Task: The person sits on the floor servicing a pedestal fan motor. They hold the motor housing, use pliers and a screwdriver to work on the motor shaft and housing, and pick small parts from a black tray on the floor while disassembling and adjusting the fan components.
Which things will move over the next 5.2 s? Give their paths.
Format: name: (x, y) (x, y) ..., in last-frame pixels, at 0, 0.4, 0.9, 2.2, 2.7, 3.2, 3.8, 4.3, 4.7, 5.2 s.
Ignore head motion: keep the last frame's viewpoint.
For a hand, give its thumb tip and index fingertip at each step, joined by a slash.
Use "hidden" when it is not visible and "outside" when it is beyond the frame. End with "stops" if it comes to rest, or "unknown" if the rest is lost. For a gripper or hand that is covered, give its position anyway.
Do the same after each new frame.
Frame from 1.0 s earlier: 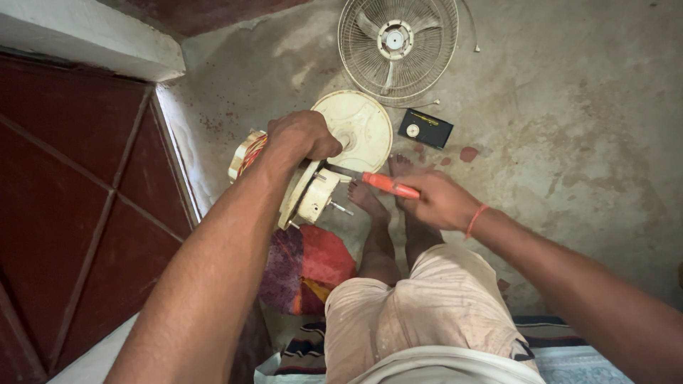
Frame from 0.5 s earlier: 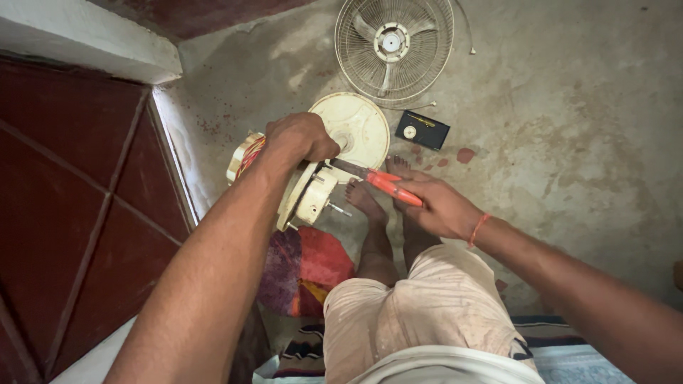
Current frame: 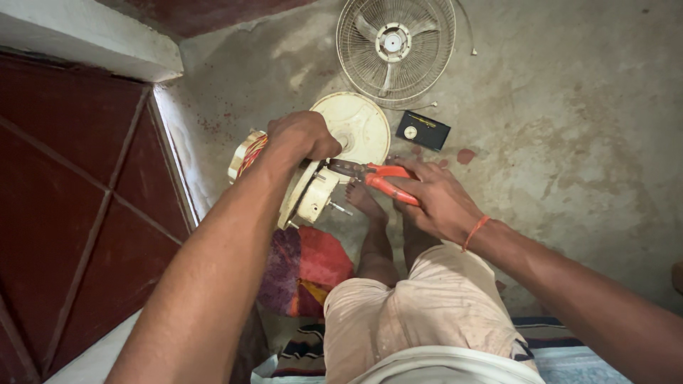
red-handled pliers: (375, 176) (372, 177) (379, 182) (373, 178) (371, 183) (369, 183) (370, 185) (369, 193) stops
right hand: (403, 204)/(383, 181) (403, 203)/(383, 181) (401, 206)/(386, 196) (404, 201)/(383, 177) (403, 204)/(379, 181) (401, 203)/(381, 190) (404, 209)/(378, 185) (404, 222)/(392, 214) (400, 220)/(382, 200) (403, 222)/(394, 214)

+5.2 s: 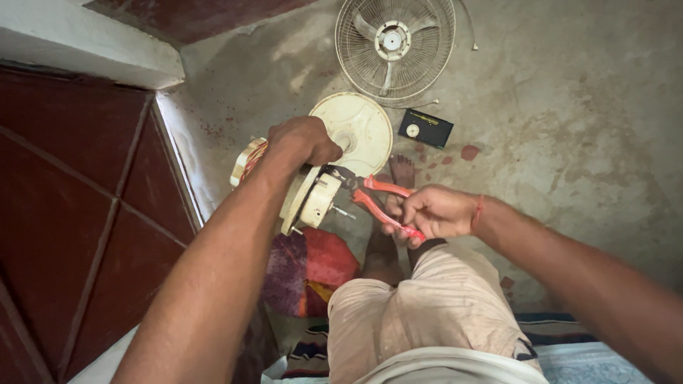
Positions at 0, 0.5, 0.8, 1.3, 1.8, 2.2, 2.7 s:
right hand: (406, 223)/(397, 215) (400, 213)/(382, 198) (400, 222)/(392, 220) (397, 219)/(371, 202) (400, 223)/(375, 203) (400, 225)/(376, 212) (398, 216)/(379, 197)

